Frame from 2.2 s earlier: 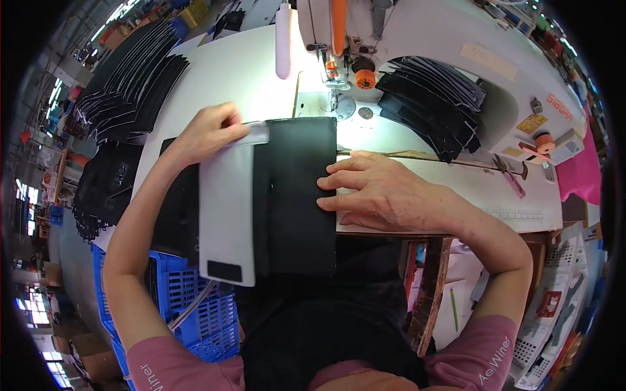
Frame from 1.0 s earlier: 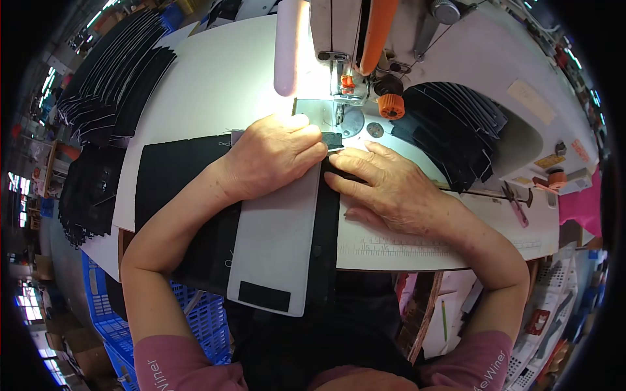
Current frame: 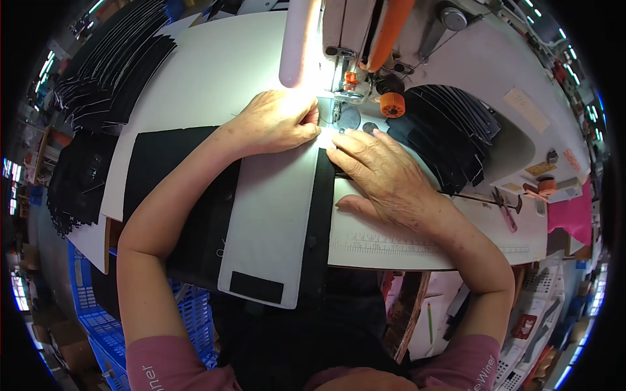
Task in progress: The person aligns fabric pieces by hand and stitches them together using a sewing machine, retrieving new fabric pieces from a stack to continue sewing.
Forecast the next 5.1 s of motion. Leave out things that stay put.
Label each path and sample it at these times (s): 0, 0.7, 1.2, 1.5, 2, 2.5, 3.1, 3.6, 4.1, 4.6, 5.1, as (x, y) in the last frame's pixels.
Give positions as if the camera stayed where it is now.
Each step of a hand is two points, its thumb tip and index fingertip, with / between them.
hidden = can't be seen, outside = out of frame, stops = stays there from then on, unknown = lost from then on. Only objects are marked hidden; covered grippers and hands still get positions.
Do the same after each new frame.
grey fabric flap with black trim and velcro patch: (276, 217) (282, 195) (282, 197) (284, 193) (285, 195) (284, 190) (282, 182) (275, 165) (276, 166) (269, 162) (270, 165)
black fabric panel: (223, 209) (224, 190) (219, 194) (225, 190) (228, 197) (227, 193) (226, 184) (224, 164) (229, 163) (223, 159) (224, 159)
pink thread snips: (505, 212) (505, 212) (505, 212) (505, 212) (505, 212) (505, 212) (505, 212) (505, 212) (509, 208) (397, 138) (369, 118)
left hand: (309, 129)/(300, 126) (314, 114)/(307, 110) (313, 157)/(322, 140) (312, 153)/(325, 137) (320, 166)/(328, 139) (314, 195)/(323, 150) (311, 174)/(319, 138) (313, 100)/(293, 96) (322, 102)/(295, 96) (315, 100)/(289, 96) (312, 100)/(285, 101)
right hand: (339, 205)/(331, 152) (338, 186)/(335, 133) (451, 203)/(455, 170) (494, 212)/(503, 189) (481, 222)/(490, 197) unknown

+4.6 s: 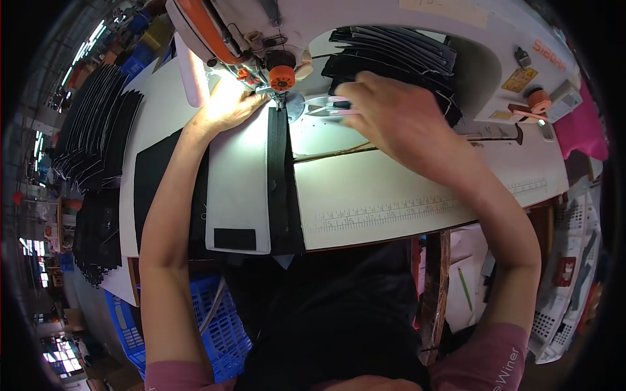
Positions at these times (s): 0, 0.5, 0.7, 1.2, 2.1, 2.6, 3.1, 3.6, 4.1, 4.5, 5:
grey fabric flap with black trim and velcro patch: (243, 170) (244, 172) (243, 170) (239, 168) (235, 168) (234, 169) (230, 168) (231, 167) (229, 167) (230, 166) (259, 175)
black fabric panel: (201, 180) (202, 180) (202, 178) (204, 177) (200, 178) (199, 177) (197, 172) (198, 172) (199, 172) (200, 172) (211, 203)
pink thread snips: (331, 106) (305, 98) (302, 99) (298, 96) (298, 87) (301, 97) (302, 99) (300, 98) (299, 98) (298, 98) (452, 133)
left hand: (263, 100)/(242, 106) (261, 101)/(239, 111) (261, 101)/(238, 112) (266, 95)/(236, 110) (264, 101)/(242, 107) (254, 104)/(251, 99) (254, 104)/(252, 100) (255, 102)/(252, 99) (260, 101)/(249, 102) (260, 94)/(247, 104) (249, 141)/(249, 118)
right hand: (360, 109)/(358, 99) (319, 93)/(319, 92) (319, 94)/(320, 96) (315, 97)/(322, 101) (317, 94)/(326, 100) stops

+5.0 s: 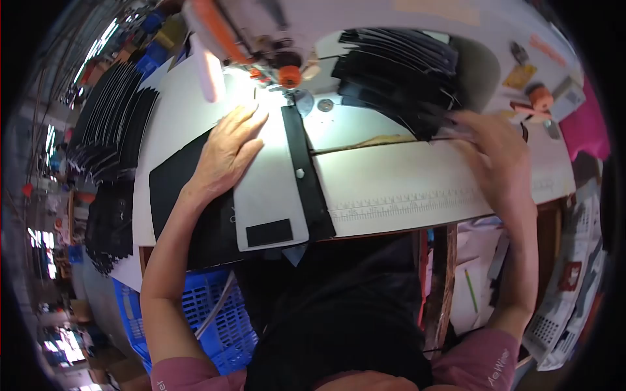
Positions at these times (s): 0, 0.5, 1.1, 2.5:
grey fabric flap with black trim and velcro patch: (270, 168) (256, 176) (230, 164) (254, 178)
black fabric panel: (223, 194) (209, 203) (196, 214) (201, 198)
pink thread snips: (452, 129) (502, 135) (513, 150) (513, 150)
left hand: (261, 137)/(262, 114) (296, 243)/(297, 199) (231, 204)/(231, 189) (275, 165)/(272, 148)
right hand: (464, 141)/(463, 118) (504, 148)/(502, 130) (331, 179)/(327, 167) (315, 208)/(305, 201)

